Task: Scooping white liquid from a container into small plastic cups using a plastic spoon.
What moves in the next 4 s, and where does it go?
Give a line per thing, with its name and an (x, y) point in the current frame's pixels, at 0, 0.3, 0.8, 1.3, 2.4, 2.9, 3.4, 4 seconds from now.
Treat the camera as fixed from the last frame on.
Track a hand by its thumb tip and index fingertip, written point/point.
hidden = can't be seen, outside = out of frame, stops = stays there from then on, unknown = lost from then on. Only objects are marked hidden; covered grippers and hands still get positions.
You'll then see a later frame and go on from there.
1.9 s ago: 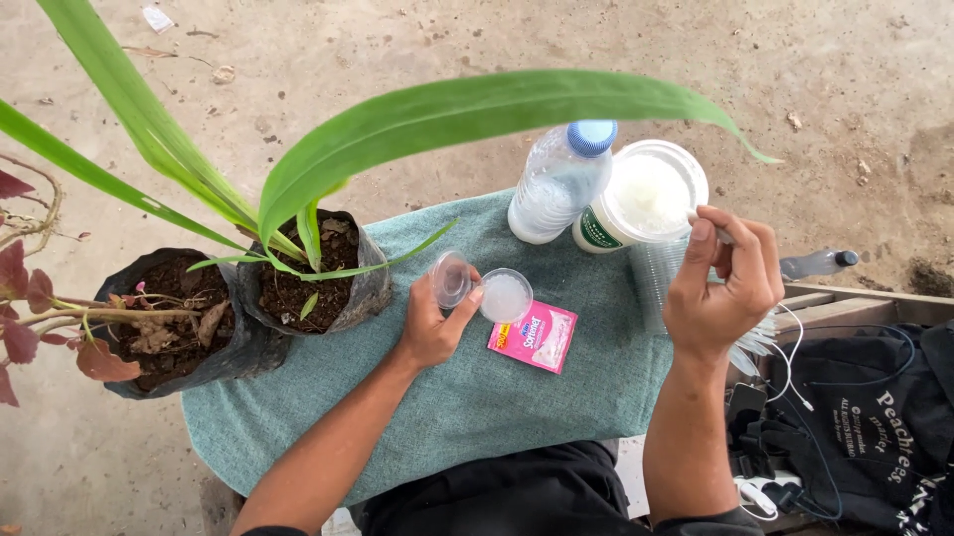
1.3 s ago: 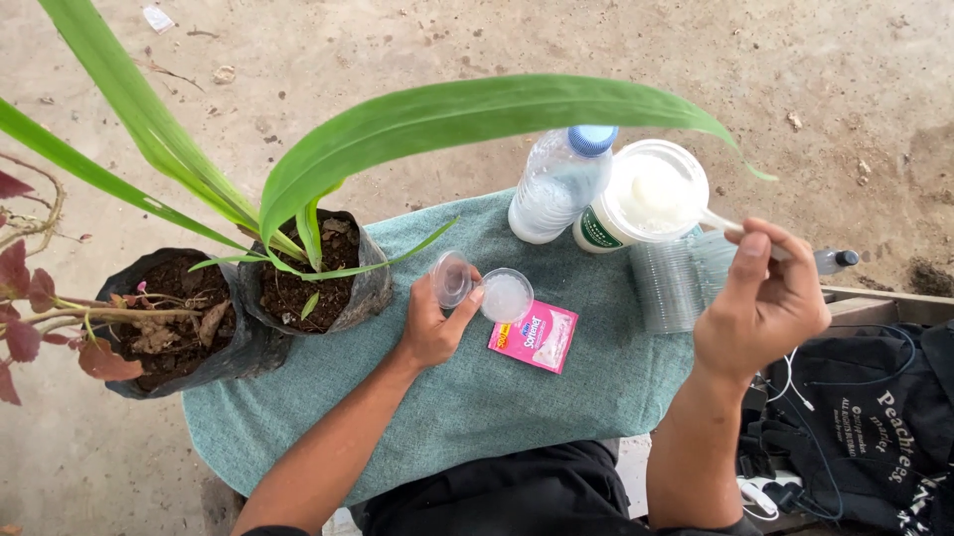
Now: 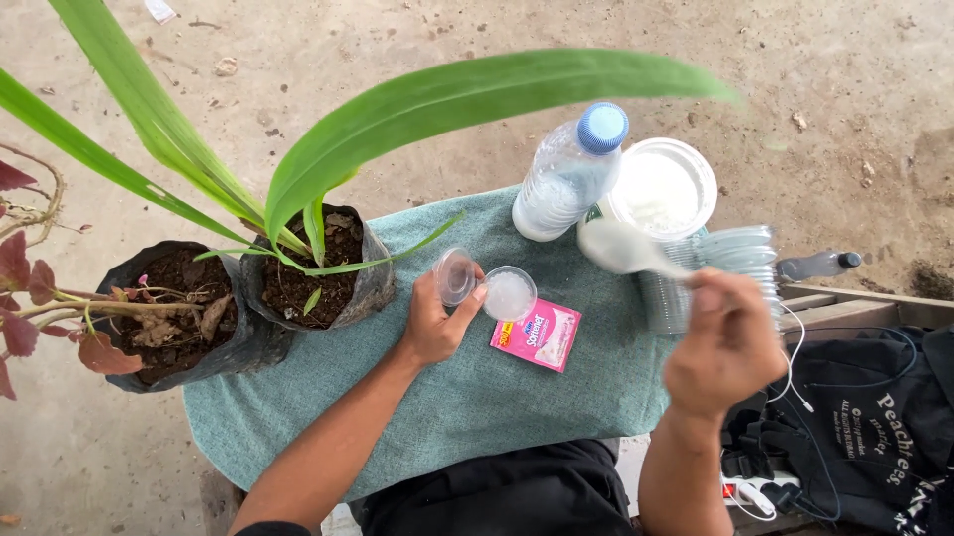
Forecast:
translucent plastic spoon: (653, 261) (721, 210) (712, 217) (662, 257) (680, 247) (728, 213) (720, 208) (716, 211)
small clear plastic cup with hinged lid: (502, 292) (503, 293) (504, 293) (503, 293) (503, 293) (518, 308) (529, 322) (526, 318)
left hand: (484, 288)/(484, 282) (484, 288)/(484, 282) (484, 287)/(484, 282) (483, 288)/(483, 282) (483, 288)/(483, 284) (498, 305)/(501, 300) (512, 314)/(513, 311) (507, 310)/(507, 304)
right hand: (710, 288)/(703, 273) (766, 227)/(757, 217) (735, 218)/(729, 211) (725, 278)/(716, 265) (739, 273)/(730, 260) (781, 234)/(770, 224) (767, 217)/(746, 212) (776, 223)/(757, 218)

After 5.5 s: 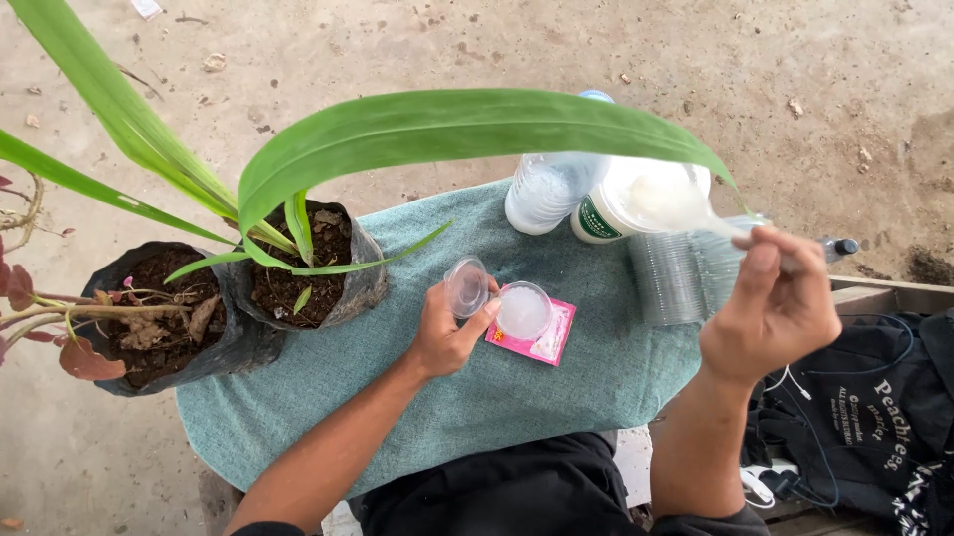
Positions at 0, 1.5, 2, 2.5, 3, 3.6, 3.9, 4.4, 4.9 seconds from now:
translucent plastic spoon: (708, 220) (637, 273) (561, 311) (654, 264) (713, 189) (712, 198) (693, 227) (603, 295) (580, 300)
right hand: (767, 243)/(761, 233) (691, 287)/(682, 277) (599, 323)/(588, 319) (713, 291)/(707, 279) (752, 200)/(744, 192) (747, 200)/(739, 200) (760, 239)/(744, 231) (656, 299)/(639, 297) (620, 315)/(609, 317)

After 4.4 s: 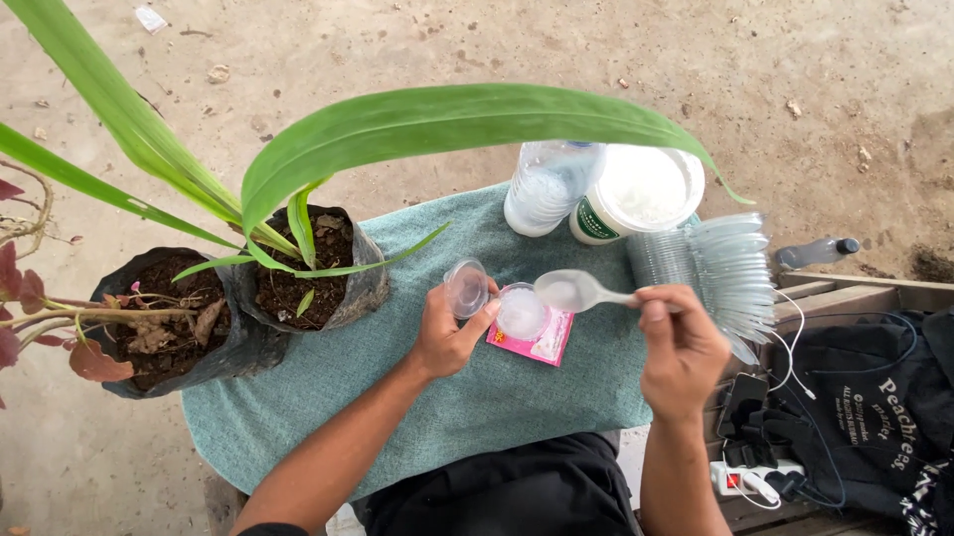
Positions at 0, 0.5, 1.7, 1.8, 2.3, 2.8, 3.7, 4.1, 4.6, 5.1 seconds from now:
translucent plastic spoon: (601, 295) (578, 299) (712, 193) (710, 198) (628, 288) (564, 311) (715, 184) (704, 190) (685, 238) (570, 308)
right hand: (653, 298)/(636, 296) (618, 313)/(607, 315) (753, 198)/(745, 196) (768, 209)/(754, 204) (682, 291)/(666, 286) (602, 321)/(591, 317) (771, 196)/(755, 193) (733, 193)/(722, 191) (753, 251)/(738, 242) (616, 316)/(603, 316)

